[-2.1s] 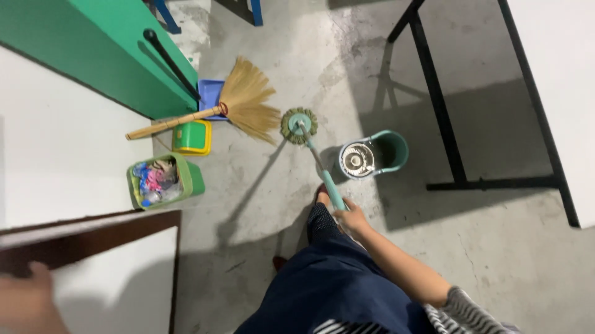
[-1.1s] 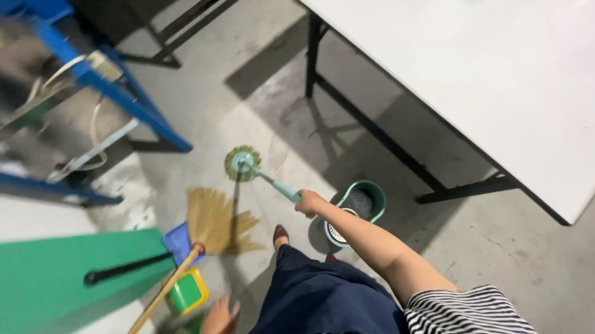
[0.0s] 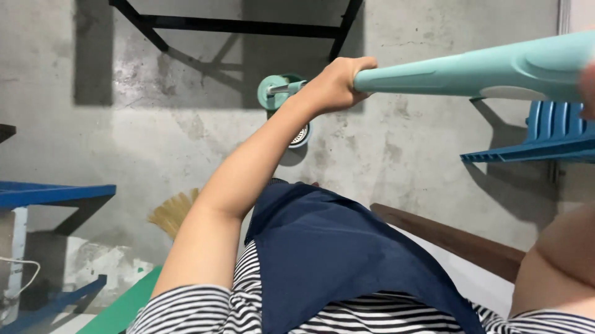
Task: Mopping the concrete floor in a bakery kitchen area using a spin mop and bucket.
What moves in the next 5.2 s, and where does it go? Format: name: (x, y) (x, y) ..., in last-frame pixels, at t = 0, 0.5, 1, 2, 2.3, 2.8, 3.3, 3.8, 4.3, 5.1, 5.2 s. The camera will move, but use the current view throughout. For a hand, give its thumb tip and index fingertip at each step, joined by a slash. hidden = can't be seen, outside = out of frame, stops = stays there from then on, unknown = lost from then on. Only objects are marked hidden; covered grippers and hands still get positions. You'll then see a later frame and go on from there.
teal spin mop: (358, 82) (344, 117) (334, 79) (331, 59) (345, 54) (362, 96) (338, 107) (307, 111) (300, 118) (286, 123) (283, 121)
left hand: (369, 93)/(370, 79) (344, 127)/(336, 108) (321, 187)/(317, 173) (281, 210)/(274, 205) (283, 217)/(278, 214) (286, 229)/(283, 227) (279, 234)/(278, 233) (255, 240)/(255, 239) (241, 246)/(241, 245) (249, 252)/(249, 250) (248, 252)/(248, 250)

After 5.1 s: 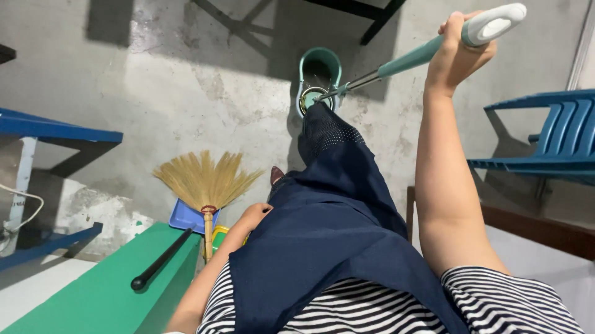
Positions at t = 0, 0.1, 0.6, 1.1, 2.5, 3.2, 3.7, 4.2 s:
teal spin mop: (372, 77) (371, 73) (370, 75) (400, 79) (352, 99) (372, 84) (361, 86) (351, 100)
left hand: (274, 211)/(273, 209) (274, 210)/(272, 209) (270, 214)/(267, 212) (370, 63)/(374, 49) (390, 102)/(383, 104) (439, 39)/(428, 46) (449, 26)/(450, 21) (401, 97)/(406, 85)
right hand: (459, 14)/(458, 22) (458, 5)/(458, 13) outside (502, 24)/(506, 25) (349, 114)/(348, 102) (360, 70)/(367, 56) (376, 59)/(379, 45) (348, 113)/(351, 96)

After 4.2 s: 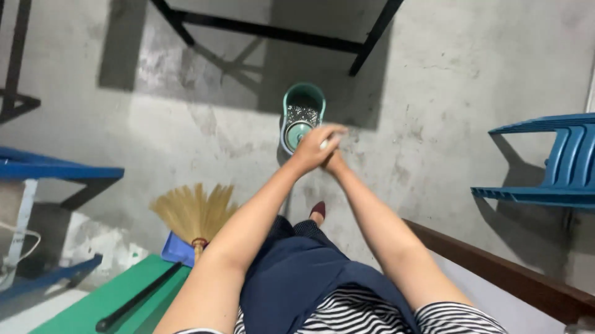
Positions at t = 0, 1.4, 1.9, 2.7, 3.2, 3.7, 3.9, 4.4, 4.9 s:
teal spin mop: (303, 137) (385, 201) (391, 211) (363, 173) (364, 147) (307, 208) (256, 190) (196, 132) (179, 45)
left hand: (338, 138)/(343, 126) (301, 207)/(301, 205) (310, 196)/(310, 193) (287, 220)/(286, 217) (269, 233)/(270, 229) (240, 213)/(242, 211) (207, 210)/(209, 206) (175, 220)/(179, 217) (153, 220)/(157, 218)
right hand: (311, 147)/(313, 130) (455, 313)/(439, 300) (421, 311)/(426, 276) (376, 244)/(385, 217) (384, 205)/(383, 187) (345, 261)/(350, 241) (297, 235)/(301, 220) (217, 183)/(226, 160) (202, 94)/(210, 70)

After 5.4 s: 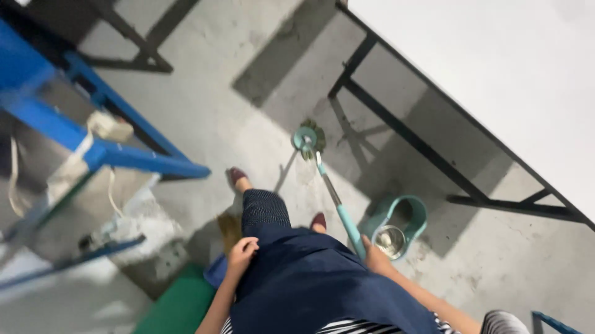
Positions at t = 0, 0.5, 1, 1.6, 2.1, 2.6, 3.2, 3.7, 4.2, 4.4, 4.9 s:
teal spin mop: (333, 193) (305, 149) (294, 33) outside outside outside outside outside outside outside outside
left hand: (254, 242)/(257, 239) (201, 146)/(206, 146) (189, 80)/(194, 80) outside outside outside outside outside outside outside outside
right hand: (362, 260)/(366, 235) (325, 211)/(333, 194) (279, 76)/(295, 68) outside outside outside outside outside outside outside outside

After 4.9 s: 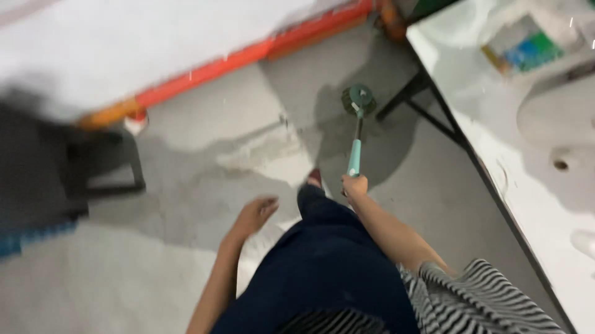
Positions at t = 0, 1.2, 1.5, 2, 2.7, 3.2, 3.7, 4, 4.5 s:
teal spin mop: (358, 135) (291, 195) (356, 177) (412, 184) (347, 234) (418, 208) (306, 246) (380, 240) (439, 230)
left hand: (274, 207)/(274, 201) (279, 105)/(282, 108) (279, 116)/(281, 118) (318, 150)/(318, 150) (470, 217)/(476, 218) (514, 265)/(525, 267) (525, 277)/(533, 285) (532, 275)/(539, 283) (529, 272)/(536, 277)
right hand: (345, 176)/(351, 178) (221, 244)/(244, 246) (297, 206)/(316, 210) (366, 210)/(382, 212) (275, 267)/(299, 266) (407, 210)/(419, 211) (222, 289)/(227, 293) (329, 274)/(333, 282) (392, 249)/(394, 253)

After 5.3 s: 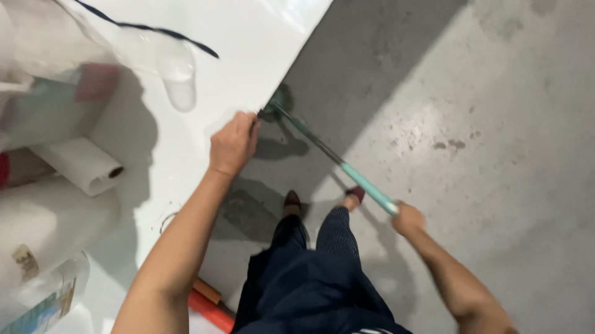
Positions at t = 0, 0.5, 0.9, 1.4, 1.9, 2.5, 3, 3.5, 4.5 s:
teal spin mop: (330, 155) (288, 124) (293, 114) (298, 102) (372, 146) (366, 94) (383, 31) (416, 57) (467, 97)
left hand: (256, 127)/(252, 124) (255, 127)/(255, 116) (254, 132)/(256, 118) (247, 134)/(252, 117) (247, 136)/(251, 118) (349, 80)/(359, 55) outside outside outside
right hand: (390, 220)/(392, 210) (334, 173)/(332, 154) unknown

